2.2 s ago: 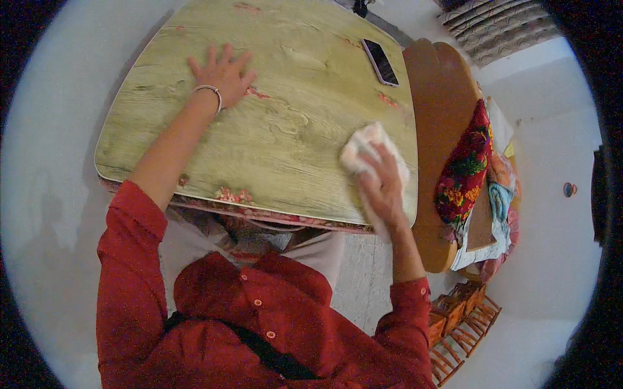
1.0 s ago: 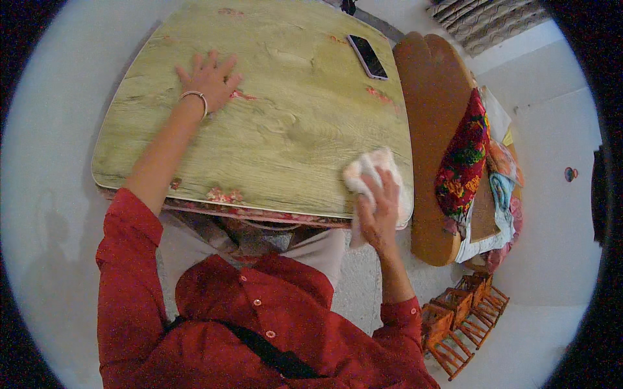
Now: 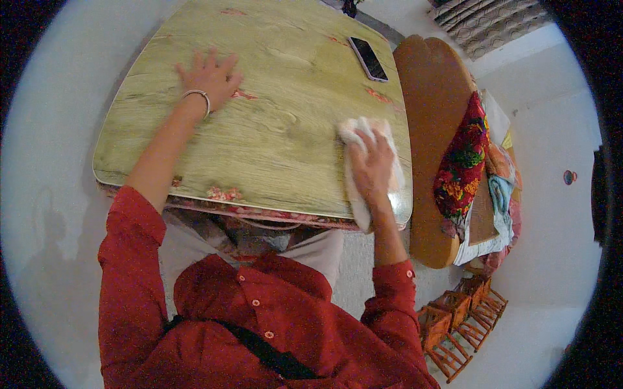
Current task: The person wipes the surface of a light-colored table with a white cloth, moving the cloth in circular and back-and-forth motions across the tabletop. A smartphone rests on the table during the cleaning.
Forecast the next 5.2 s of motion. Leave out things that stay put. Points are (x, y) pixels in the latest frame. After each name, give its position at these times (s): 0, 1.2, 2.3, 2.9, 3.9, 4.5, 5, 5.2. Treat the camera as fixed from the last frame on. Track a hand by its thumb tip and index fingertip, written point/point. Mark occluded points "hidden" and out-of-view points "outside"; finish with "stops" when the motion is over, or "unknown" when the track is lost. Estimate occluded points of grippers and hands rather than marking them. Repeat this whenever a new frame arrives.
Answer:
white and peach cloth: (370, 156) (364, 162) (315, 119) (336, 101) (285, 142) (292, 87) (361, 153) (339, 134)
right hand: (351, 151)/(357, 135) (347, 168)/(350, 147) (297, 128)/(298, 107) (313, 96)/(318, 82) (270, 163)/(261, 137) (268, 94)/(270, 76) (343, 164)/(344, 142) (317, 140)/(321, 119)

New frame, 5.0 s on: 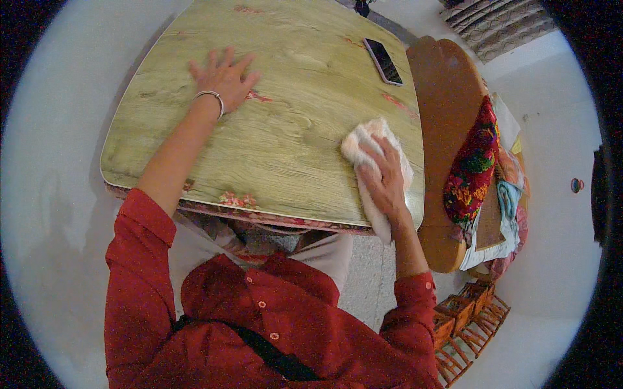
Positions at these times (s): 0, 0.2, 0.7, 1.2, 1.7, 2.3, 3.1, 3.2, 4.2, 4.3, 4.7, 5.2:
white and peach cloth: (376, 159) (355, 140) (400, 175) (397, 191) (375, 163) (388, 151) (383, 168) (397, 189) (410, 158) (406, 150) (406, 198) (392, 177)
right hand: (358, 170)/(360, 148) (332, 145)/(337, 124) (386, 172)/(393, 155) (384, 195)/(391, 177) (360, 166)/(367, 146) (374, 147)/(381, 131) (368, 171)/(377, 149) (384, 193)/(393, 172) (401, 151)/(410, 139) (396, 144)/(404, 131) (397, 199)/(408, 183) (380, 174)/(389, 155)

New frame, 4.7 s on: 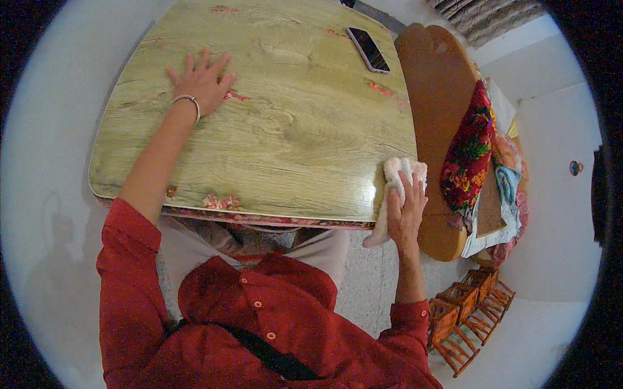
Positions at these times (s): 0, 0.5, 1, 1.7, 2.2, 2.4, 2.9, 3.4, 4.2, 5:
white and peach cloth: (401, 188) (385, 167) (384, 133) (371, 127) (361, 156) (360, 121) (312, 120) (311, 121) (266, 100) (205, 157)
left hand: (229, 77)/(222, 56) (228, 75)/(222, 55) (230, 74)/(222, 54) (231, 74)/(223, 54) (231, 75)/(224, 56) (230, 74)/(223, 54) (229, 74)/(221, 53) (318, 121)/(324, 94) (290, 118)/(295, 93) (228, 179)/(248, 149)
right hand: (391, 189)/(402, 172) (371, 164)/(380, 144) (366, 125)/(377, 111) (350, 119)/(358, 101) (340, 166)/(344, 138) (335, 114)/(344, 94) (414, 105)/(405, 100) (405, 105)/(395, 102) (403, 102)/(391, 106) (403, 108)/(394, 110)

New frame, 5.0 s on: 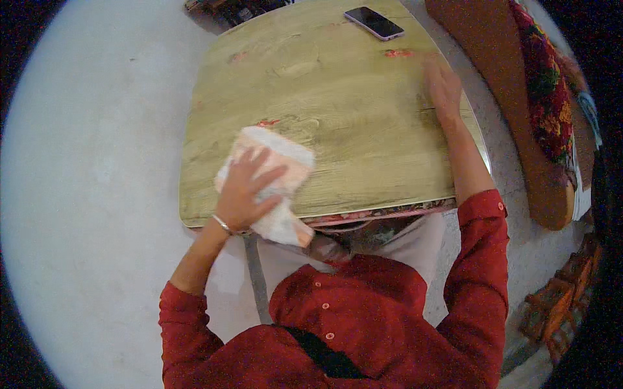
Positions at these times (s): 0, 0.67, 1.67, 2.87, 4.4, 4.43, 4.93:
white and peach cloth: (268, 179) (264, 181) (224, 146) (201, 176) (224, 169) (232, 181) (215, 138)
left hand: (284, 193)/(291, 163) (269, 190)/(275, 166) (231, 147)/(224, 136) (201, 173)/(194, 167) (224, 171)/(218, 164) (230, 179)/(224, 170) (218, 135)/(210, 129)

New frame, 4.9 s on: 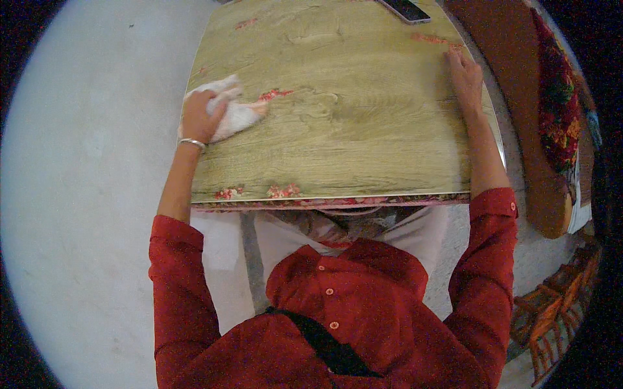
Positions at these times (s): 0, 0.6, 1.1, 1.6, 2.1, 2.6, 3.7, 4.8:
white and peach cloth: (219, 109) (204, 121) (215, 158) (259, 138) (227, 103) (208, 139) (231, 163) (243, 136)
left hand: (223, 106)/(215, 99) (201, 114)/(194, 111) (215, 158)/(211, 148) (262, 142)/(257, 128) (231, 103)/(227, 92) (207, 139)/(206, 126) (237, 183)/(244, 155) (249, 147)/(256, 126)

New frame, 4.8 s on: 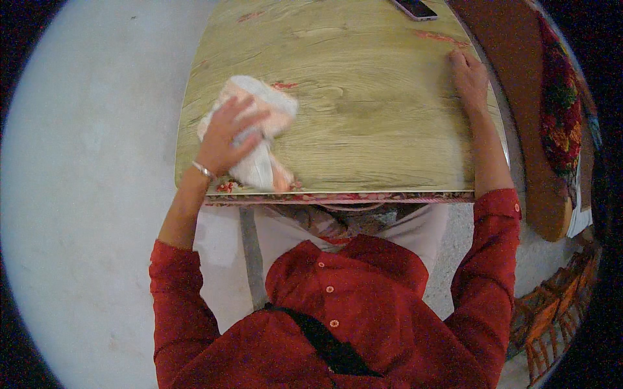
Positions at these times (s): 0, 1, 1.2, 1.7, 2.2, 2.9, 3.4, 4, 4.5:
white and peach cloth: (250, 125) (192, 159) (192, 159) (192, 159) (192, 159) (263, 134) (203, 131) (204, 140) (207, 149)
left hand: (255, 136)/(263, 116) outside outside outside (273, 382)/(323, 355) (285, 140)/(277, 112) (212, 130)/(206, 111) (210, 141)/(210, 122) (210, 166)/(211, 143)

